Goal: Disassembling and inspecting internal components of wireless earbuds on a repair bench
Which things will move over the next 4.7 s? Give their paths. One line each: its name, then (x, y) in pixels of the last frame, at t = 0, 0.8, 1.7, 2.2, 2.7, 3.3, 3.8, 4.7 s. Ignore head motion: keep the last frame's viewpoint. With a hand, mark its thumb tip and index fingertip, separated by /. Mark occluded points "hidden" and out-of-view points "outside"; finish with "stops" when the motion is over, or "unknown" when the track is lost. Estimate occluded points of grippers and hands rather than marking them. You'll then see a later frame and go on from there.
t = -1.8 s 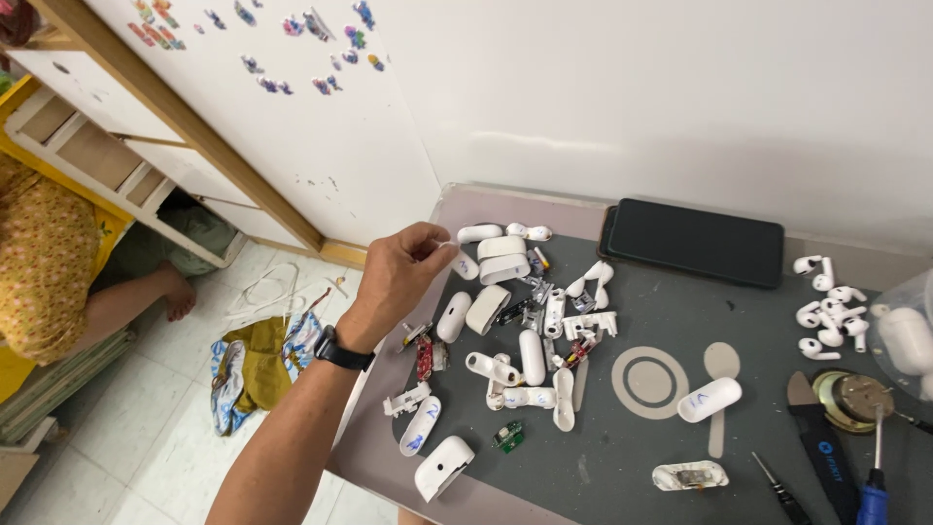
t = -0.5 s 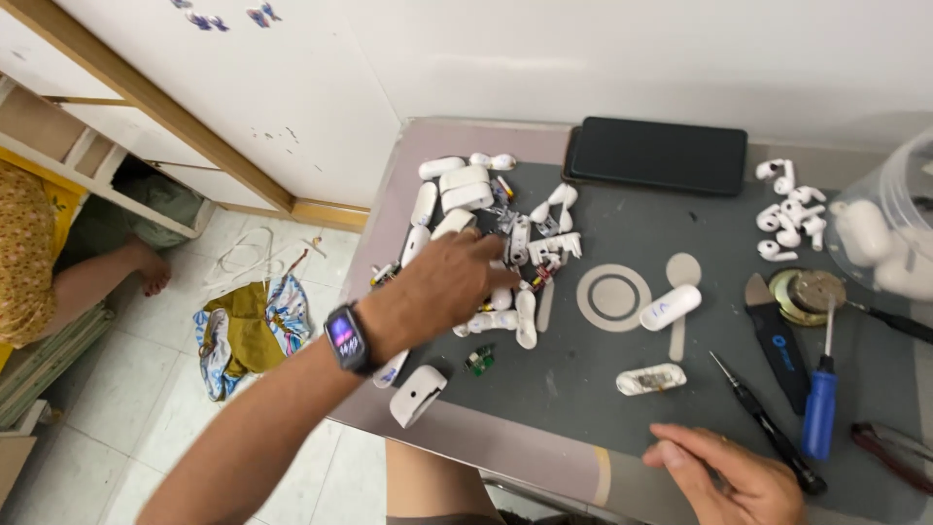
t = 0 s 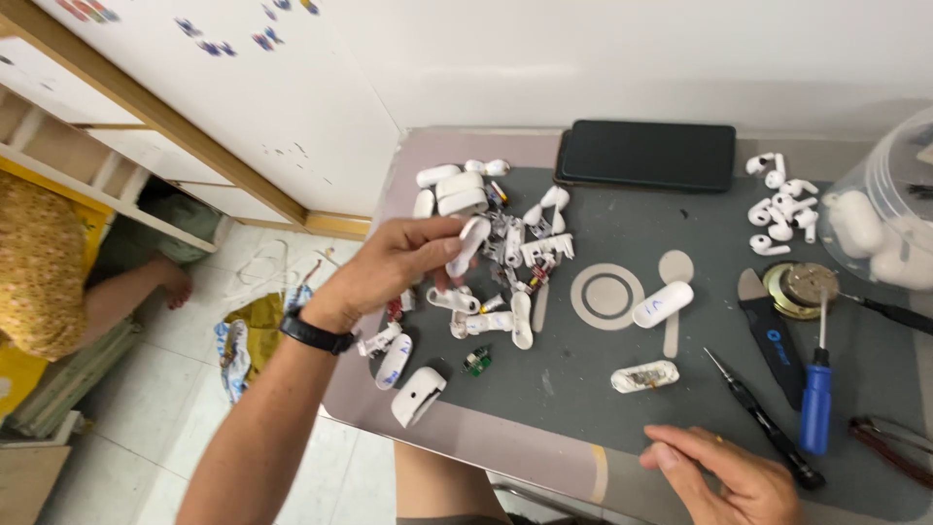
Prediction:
white earbud case lid: (468, 246) (475, 227) stops
cluster of white inner case trays: (488, 318) (488, 318) (488, 318) (488, 318) (488, 318) (469, 268) (444, 271) (471, 282)
left hand: (460, 247)/(484, 231) (434, 262)/(442, 237) (387, 377)/(380, 356) (424, 367)/(416, 363) (488, 319)/(472, 321) (465, 289)/(465, 283) (437, 251)/(450, 273) (480, 282)/(482, 253)
right hand: (663, 438)/(647, 429) (664, 434)/(648, 422) (664, 435)/(655, 408) (666, 449)/(650, 438) stops

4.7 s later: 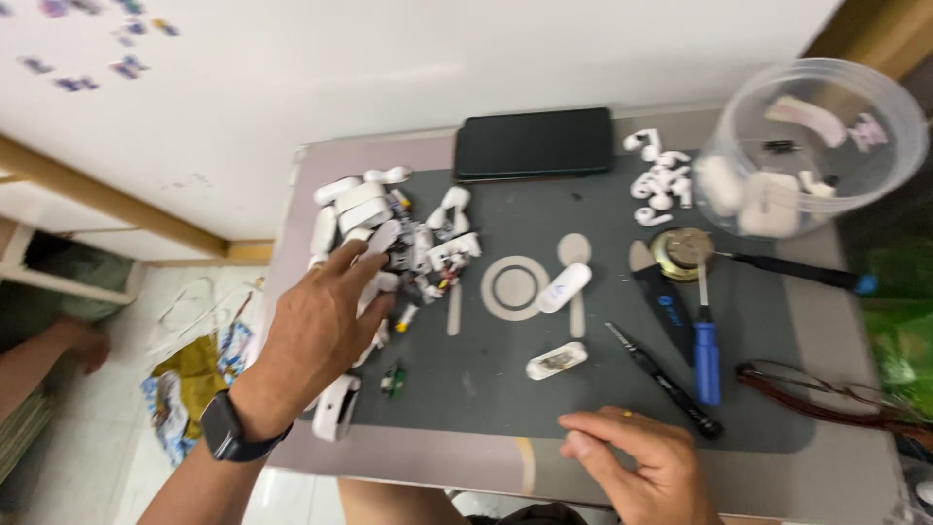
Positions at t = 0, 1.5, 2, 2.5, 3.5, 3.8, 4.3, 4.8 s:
white molded lid insert: (446, 206) (446, 206) (446, 206) (446, 206) (441, 195) (413, 187) (478, 307) (481, 305)
white molded lid insert: (461, 216) (461, 216) (461, 216) (461, 216) (454, 212) (410, 206) (460, 296) (439, 317)
left hand: (385, 296)/(383, 266) (562, 413)/(554, 377) (567, 411)/(562, 379) (560, 426)/(556, 395) (433, 204)/(428, 222) (407, 186)/(417, 208) (456, 308)/(460, 316) (419, 314)/(444, 334)

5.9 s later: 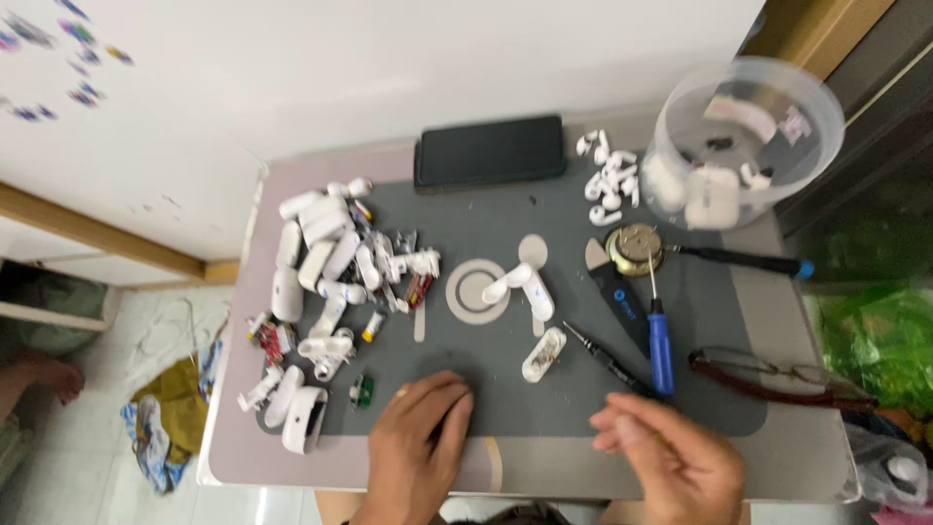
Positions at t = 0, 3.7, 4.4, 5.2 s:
small metal hinge: hidden (341, 304) (390, 400) (332, 322)
left hand: (464, 399)/(471, 393) (335, 289)/(353, 290) (369, 387)/(387, 386) (323, 329)/(342, 314)
right hand: (623, 422)/(613, 398) (473, 429)/(470, 363) (401, 413)/(394, 379) (429, 445)/(418, 420)

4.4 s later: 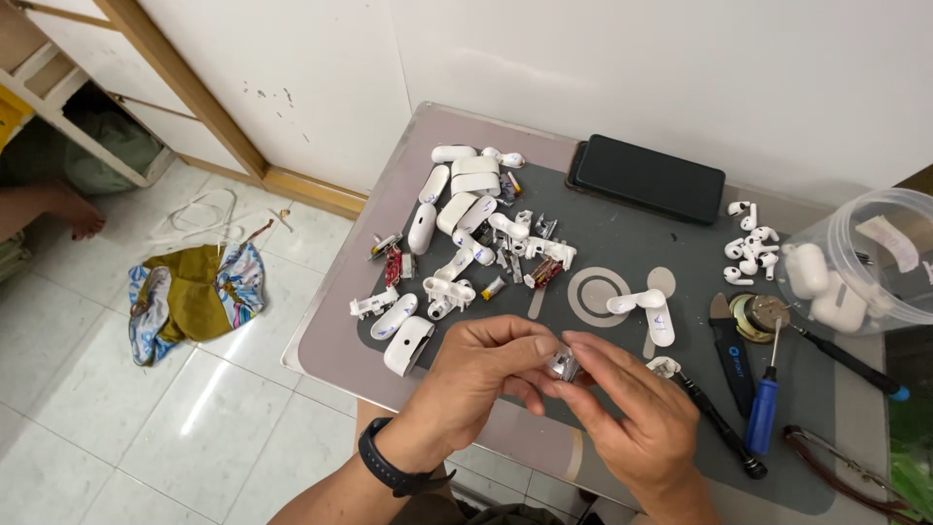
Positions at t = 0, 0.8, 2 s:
small metal hinge: (563, 363) (505, 273) (574, 290)
left hand: (552, 343)/(561, 350) (498, 275)/(513, 269) (576, 277)/(576, 276)
right hand: (561, 379)/(575, 346) (546, 418)/(551, 391) (588, 345)/(608, 302)

